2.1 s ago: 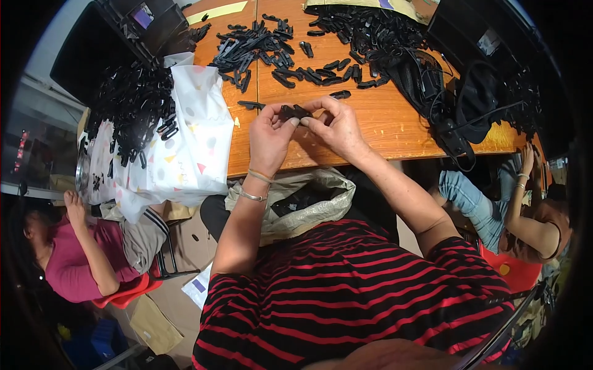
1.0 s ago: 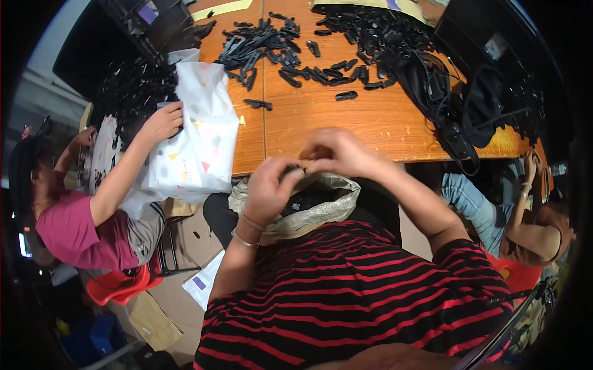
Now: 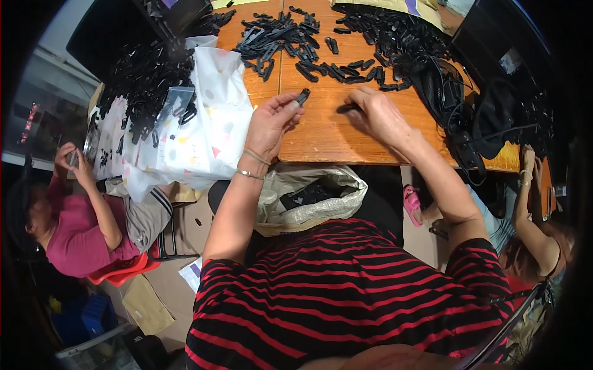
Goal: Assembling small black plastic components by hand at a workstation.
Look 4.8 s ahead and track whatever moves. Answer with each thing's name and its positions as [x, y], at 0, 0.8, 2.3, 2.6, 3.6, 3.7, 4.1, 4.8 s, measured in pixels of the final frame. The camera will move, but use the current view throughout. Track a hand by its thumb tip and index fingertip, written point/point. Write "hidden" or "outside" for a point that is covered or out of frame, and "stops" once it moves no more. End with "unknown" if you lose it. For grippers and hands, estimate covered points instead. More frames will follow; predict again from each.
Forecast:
long black plastic clip piece: [299, 100] [296, 115] hidden hidden hidden hidden hidden hidden
short black plastic clip piece: [347, 108] [309, 112] hidden hidden hidden hidden hidden hidden
long black plastic clip piece: [307, 73] [307, 73] [307, 74] [308, 81] [315, 113] [314, 115] [314, 115] [323, 106]
short black plastic clip piece: [356, 80] [356, 80] [356, 80] [353, 73] [328, 110] [328, 112] [328, 117] [330, 106]
left hand: [294, 105]/[295, 97] [310, 116]/[306, 103] [308, 76]/[296, 80] [312, 72]/[299, 75] [325, 116]/[318, 97] [324, 117]/[317, 98] [323, 117]/[315, 101] [335, 117]/[325, 100]
right hand: [354, 112]/[349, 100] [320, 113]/[313, 101] [330, 133]/[333, 121] [354, 86]/[353, 80] [330, 116]/[333, 103] [329, 117]/[333, 103] [333, 121]/[335, 108] [339, 119]/[340, 106]

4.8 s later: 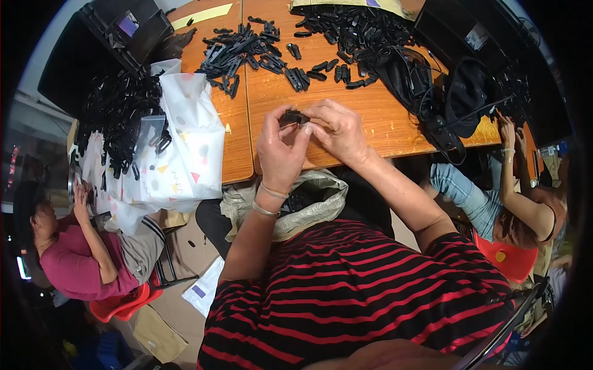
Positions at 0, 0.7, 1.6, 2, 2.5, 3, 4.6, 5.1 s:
long black plastic clip piece: [293, 80] [293, 80] [293, 80] [287, 78] [286, 94] [280, 96] hidden hidden
short black plastic clip piece: [317, 76] [317, 76] [313, 75] [320, 86] [306, 84] [291, 96] hidden hidden
long black plastic clip piece: hidden hidden hidden [298, 74] [298, 74] [298, 74] [292, 77] [285, 97]
short black plastic clip piece: hidden hidden hidden [307, 75] [307, 75] [307, 75] [300, 87] [291, 96]
left hand: [304, 124]/[292, 109] [297, 128]/[284, 113] [290, 89]/[283, 83] [294, 85]/[283, 84] [286, 95]/[283, 86] [289, 101]/[282, 87] [292, 84]/[285, 74] [286, 101]/[294, 102]
right hand: [309, 125]/[308, 112] [296, 130]/[302, 115] [318, 78]/[318, 73] [325, 88]/[324, 85] [307, 90]/[312, 85] [295, 104]/[295, 92] [295, 83]/[304, 85] [295, 100]/[297, 90]

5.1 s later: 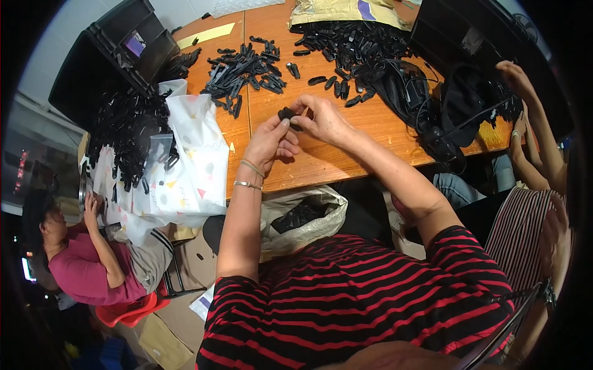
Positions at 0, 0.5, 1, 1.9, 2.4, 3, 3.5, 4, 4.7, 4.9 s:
long black plastic clip piece: [284, 117] [279, 118] [288, 132] [278, 126] [278, 128] [275, 137] [281, 149] [261, 149] [260, 141] [261, 143]
short black plastic clip piece: [291, 115] [297, 116] [291, 118] [291, 126] [287, 127] [287, 137] [292, 149] [285, 137] [279, 139] [277, 140]
left hand: [286, 121]/[294, 121] [281, 122]/[285, 113] [287, 126]/[292, 119] [288, 131]/[281, 118] [289, 131]/[283, 119] [282, 136]/[281, 130] [286, 148]/[286, 146] [262, 144]/[263, 139] [268, 141]/[266, 128] [275, 144]/[264, 129]
right hand: [294, 119]/[296, 110] [302, 121]/[302, 112] [297, 125]/[299, 115] [297, 131]/[295, 120] [296, 132]/[295, 110] [289, 145]/[291, 129] [293, 156]/[298, 146] [289, 145]/[291, 139] [285, 144]/[278, 132] [283, 146]/[278, 133]

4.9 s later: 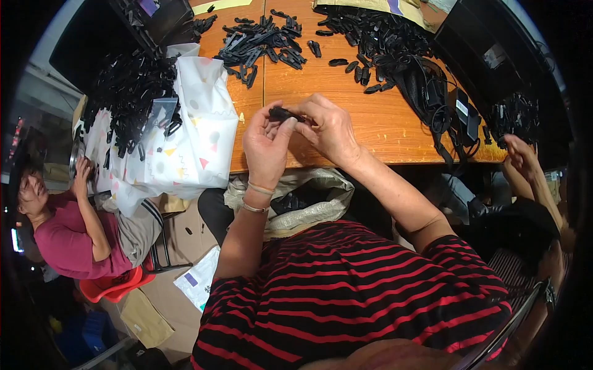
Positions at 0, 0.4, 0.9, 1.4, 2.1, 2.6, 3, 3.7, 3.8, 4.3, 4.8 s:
long black plastic clip piece: [280, 115] [277, 128] [292, 186] hidden hidden hidden hidden hidden hidden hidden hidden
short black plastic clip piece: [293, 116] [287, 128] [296, 188] hidden hidden hidden hidden hidden hidden hidden hidden
long black plastic clip piece: [252, 76] [252, 76] [252, 76] [252, 74] [277, 96] [268, 106] [265, 108] [261, 112] [260, 119] hidden hidden
short black plastic clip piece: [338, 62] [338, 62] [338, 62] [329, 62] [293, 80] [283, 99] [279, 104] [270, 114] [269, 122] hidden hidden
long black plastic clip piece: hidden hidden hidden hidden [244, 77] [244, 77] [244, 77] [244, 77] [244, 77] [244, 77] [261, 84]
short black plastic clip piece: hidden hidden hidden hidden hidden hidden hidden [372, 87] [372, 87] [365, 83] [354, 95]
left hand: [291, 119]/[281, 102] [288, 132]/[283, 119] [293, 183]/[292, 176] [256, 89]/[252, 80] [279, 102]/[272, 97] [275, 108]/[269, 98] [276, 111]/[266, 95] [272, 116]/[262, 98] [265, 121]/[259, 108] [275, 152]/[274, 146] [252, 75]/[247, 71]
right hand: [298, 123]/[295, 108] [288, 139]/[296, 127] [310, 117]/[316, 111] [333, 66]/[330, 61] [295, 86]/[294, 74] [285, 103]/[286, 90] [285, 112]/[286, 99] [272, 129]/[283, 116] [269, 139]/[281, 125] [372, 88]/[370, 85] [364, 99]/[363, 92]

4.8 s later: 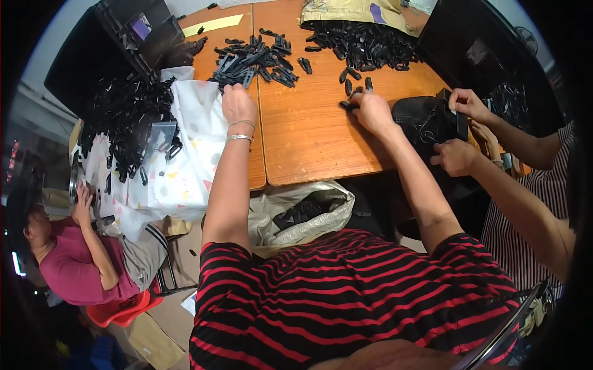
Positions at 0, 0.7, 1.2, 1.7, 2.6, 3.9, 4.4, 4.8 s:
long black plastic clip piece: [258, 102] [282, 112] [290, 124] [290, 131] [283, 130] hidden hidden hidden
short black plastic clip piece: [347, 106] [312, 121] [308, 119] [303, 130] [295, 129] hidden hidden hidden
bunch of long black clip pieces: hidden [233, 76] [233, 76] [233, 76] [233, 76] [230, 67] [276, 80] [289, 101]
left hand: [247, 94]/[242, 90] [276, 117]/[270, 114] [295, 124]/[287, 111] [290, 129]/[286, 116] [292, 134]/[284, 116] [231, 71]/[212, 64] [274, 90]/[264, 81] [267, 115]/[266, 105]
right hand: [357, 109]/[355, 102] [313, 124]/[313, 113] [306, 121]/[304, 111] [308, 128]/[305, 124] [301, 134]/[297, 123] [311, 211]/[310, 196] [324, 159]/[322, 150] [354, 102]/[356, 92]

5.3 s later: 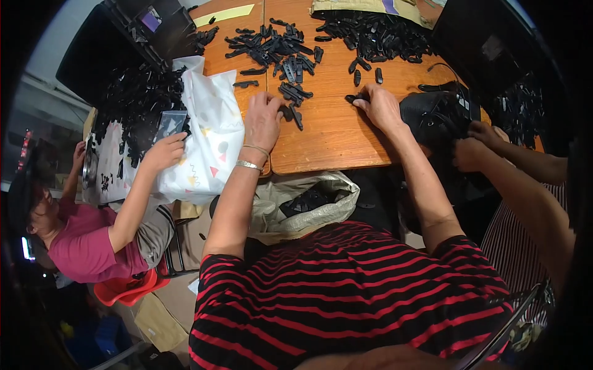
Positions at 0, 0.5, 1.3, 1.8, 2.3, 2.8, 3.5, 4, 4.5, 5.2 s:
long black plastic clip piece: [285, 112] [284, 112] [291, 123] [286, 119] [287, 123] [288, 128] [284, 147] hidden hidden hidden
short black plastic clip piece: [353, 99] [318, 110] [304, 111] [298, 117] [297, 122] [299, 129] [292, 148] hidden hidden hidden
short black plastic clip piece: [354, 96] [354, 96] [354, 96] [354, 96] [354, 96] [354, 96] [354, 96] [353, 100] [338, 106] [301, 119]
left hand: [279, 112]/[281, 102] [286, 112]/[287, 103] [304, 127]/[301, 115] [296, 125]/[290, 112] [302, 129]/[294, 112] [298, 130]/[294, 121] [293, 147]/[291, 141] [289, 151]/[290, 140] [295, 112]/[297, 107] [300, 118]/[293, 112]
right hand: [356, 102]/[364, 93] [316, 115]/[318, 109] [305, 113]/[305, 115] [306, 122]/[303, 109] [307, 129]/[302, 113] [302, 135]/[301, 117] [292, 158]/[296, 142] [349, 104]/[350, 94] [336, 107]/[334, 97] [307, 123]/[309, 115]

